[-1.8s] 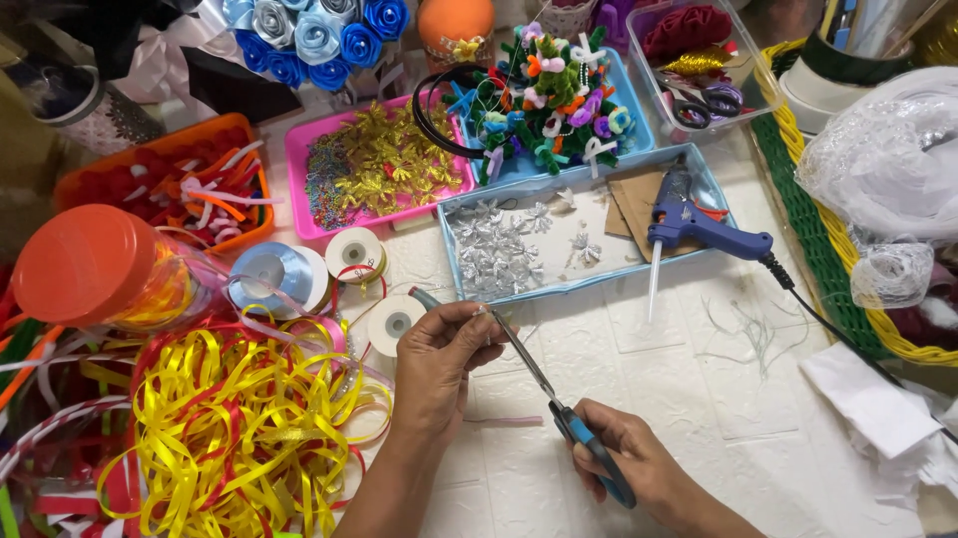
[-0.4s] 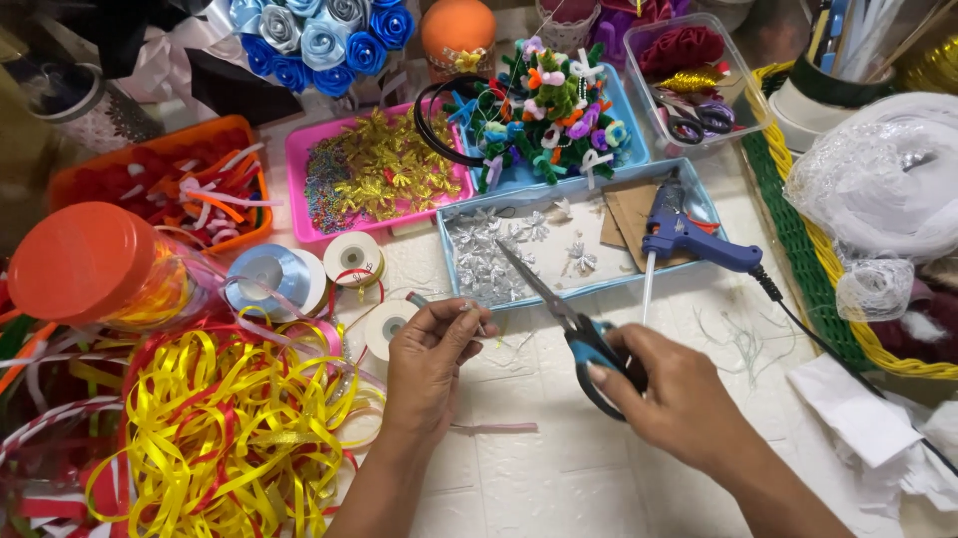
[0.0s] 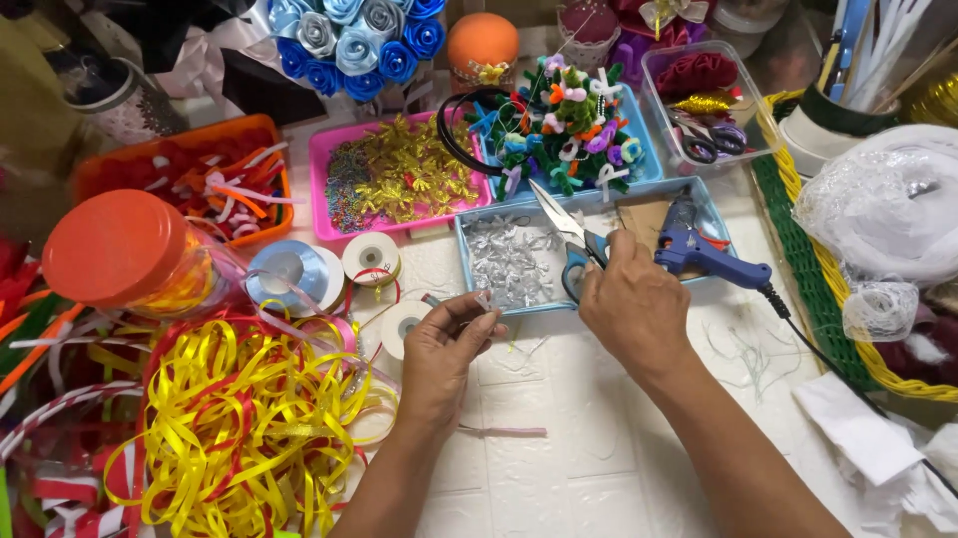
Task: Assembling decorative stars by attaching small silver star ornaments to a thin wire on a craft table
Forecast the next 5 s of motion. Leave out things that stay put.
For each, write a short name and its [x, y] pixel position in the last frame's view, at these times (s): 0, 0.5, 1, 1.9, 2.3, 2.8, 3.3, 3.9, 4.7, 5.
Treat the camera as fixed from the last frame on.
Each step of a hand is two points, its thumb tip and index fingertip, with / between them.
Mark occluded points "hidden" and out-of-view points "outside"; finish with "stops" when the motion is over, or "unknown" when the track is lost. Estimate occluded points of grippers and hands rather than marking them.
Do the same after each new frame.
small silver ornament with thin wire: [491, 302] [500, 303] [502, 319] [495, 316] [487, 322] [485, 321] [488, 321] [497, 314] [504, 316] [504, 325]
left hand: [493, 315]/[488, 296] [494, 315]/[492, 305] [500, 318]/[503, 313] [488, 309]/[492, 308] [477, 303]/[485, 307] [472, 300]/[482, 309] [481, 303]/[488, 306] [496, 320]/[497, 303] [490, 317]/[496, 300] [496, 321]/[494, 313]
right hand: [599, 270]/[615, 253] [518, 293]/[511, 286] [507, 307]/[503, 310] [507, 312]/[504, 314] [503, 316]/[497, 322] [498, 316]/[491, 319] [495, 322]/[495, 334] [507, 316]/[504, 328] [517, 319]/[514, 326] [510, 328]/[508, 336]

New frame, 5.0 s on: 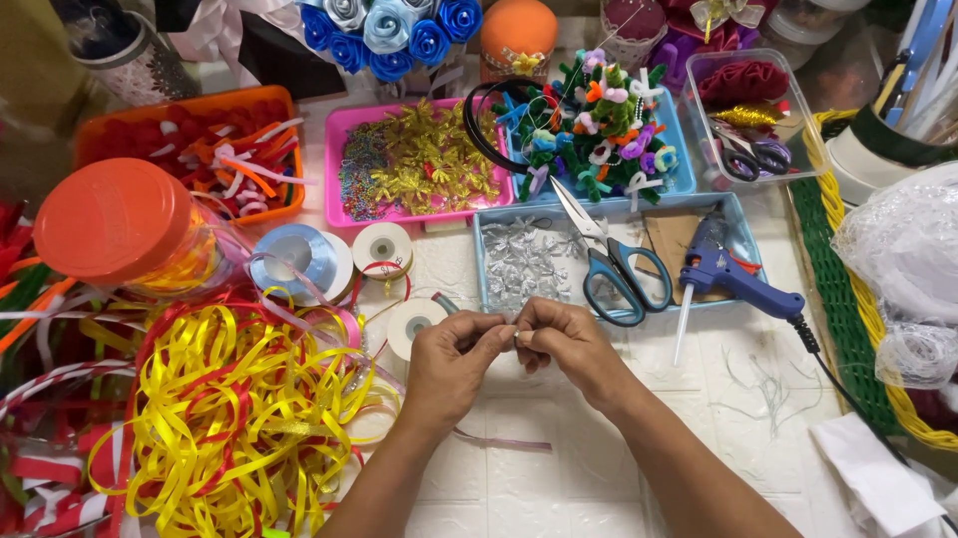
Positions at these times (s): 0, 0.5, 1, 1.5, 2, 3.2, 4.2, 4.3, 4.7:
small silver ornament with thin wire: [515, 333] [517, 341] [515, 338] [531, 356] [520, 340] stops
left hand: [508, 329]/[505, 319] [508, 337]/[508, 335] [507, 335]/[510, 333] [524, 361]/[518, 368] [518, 346]/[516, 356] [516, 344]/[513, 355] [519, 340]/[518, 344] [517, 338]/[517, 341] [522, 341]/[521, 337]
right hand: [521, 337]/[518, 345] [527, 332]/[527, 343] [518, 333]/[523, 352] [553, 306]/[565, 329] [523, 332]/[534, 340] [529, 333]/[524, 337] [538, 329]/[537, 336] stops

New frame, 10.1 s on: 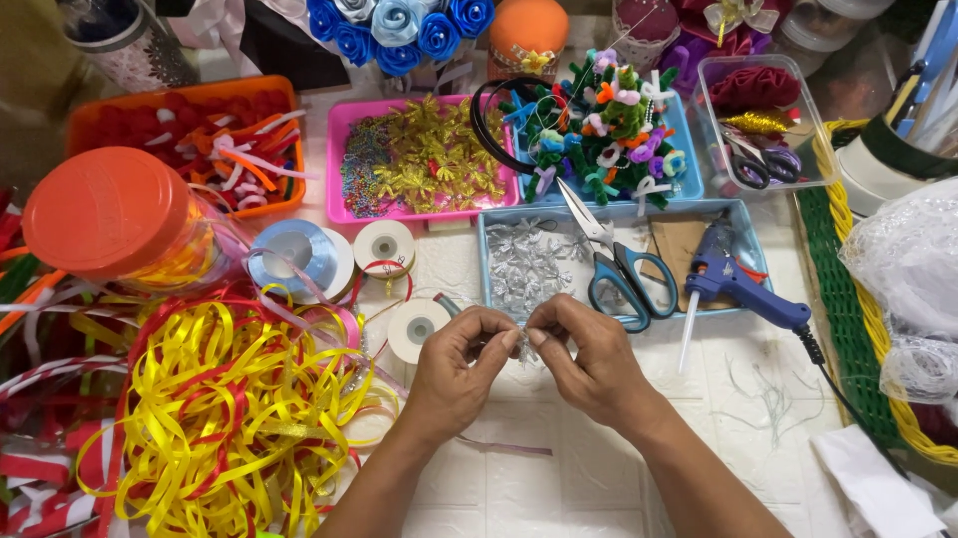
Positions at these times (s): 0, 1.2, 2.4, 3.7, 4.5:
left hand: [513, 333]/[517, 342] [513, 339]/[517, 332] [510, 336]/[517, 334] [529, 347]/[523, 333] [522, 343]/[519, 331]

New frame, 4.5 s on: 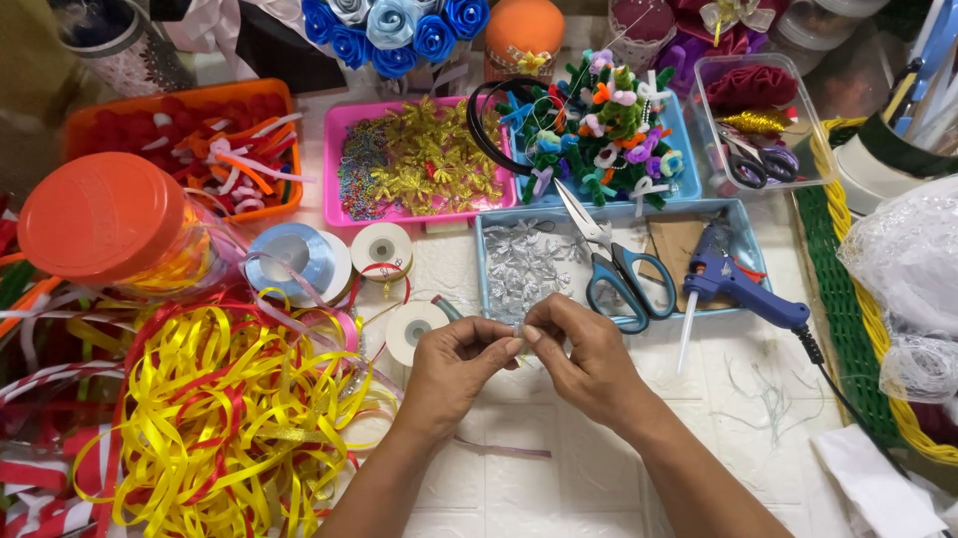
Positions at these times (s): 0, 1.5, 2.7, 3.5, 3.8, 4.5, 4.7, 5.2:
small silver ornament with thin wire: [522, 342] [515, 331] [516, 325] [516, 323] [516, 315] [521, 319] stops
left hand: [519, 344]/[516, 332] [517, 335]/[514, 333] [514, 329]/[513, 325] [508, 321]/[510, 309] [500, 317]/[508, 295] [515, 320]/[517, 316] [510, 318]/[515, 318] [513, 319]/[522, 326]
right hand: [528, 325]/[522, 330] [517, 326]/[527, 335] [520, 318]/[529, 332] [519, 327]/[523, 335] [529, 317]/[535, 331] [532, 316]/[525, 327] [539, 310]/[523, 324] [529, 321]/[524, 331]

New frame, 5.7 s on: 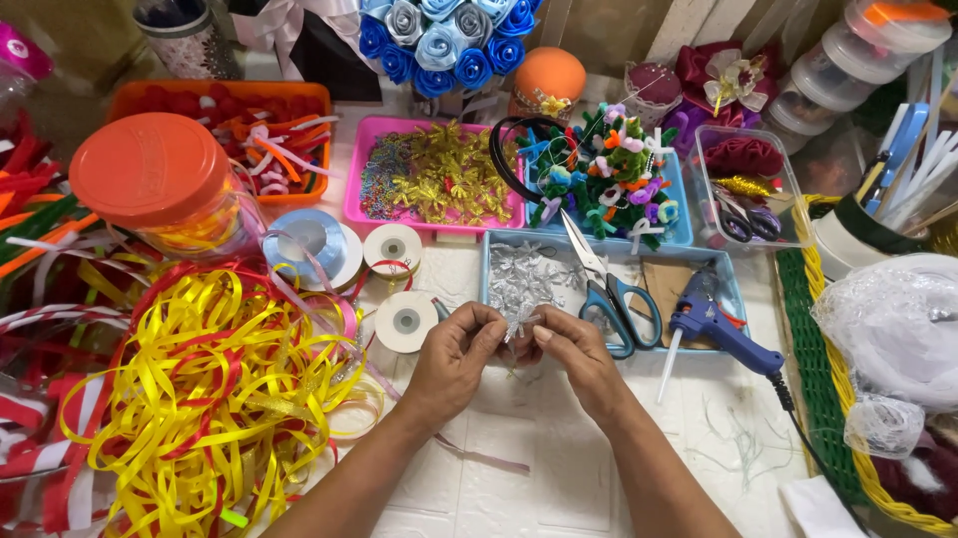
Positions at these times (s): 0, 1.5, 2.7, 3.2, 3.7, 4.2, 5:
small silver ornament with thin wire: [521, 323] [525, 328] [514, 332] [508, 330] [513, 335] [519, 337] [516, 357]
left hand: [501, 322]/[506, 330] [518, 335]/[521, 335] [506, 330]/[509, 323] [502, 323]/[502, 317] [510, 329]/[513, 326] [511, 338]/[515, 328] [511, 347]/[512, 362]
right hand: [535, 326]/[519, 345] [530, 332]/[519, 337] [520, 335]/[515, 338] [512, 338]/[506, 347] [516, 339]/[515, 352] [519, 345]/[523, 360] [524, 358]/[533, 375]

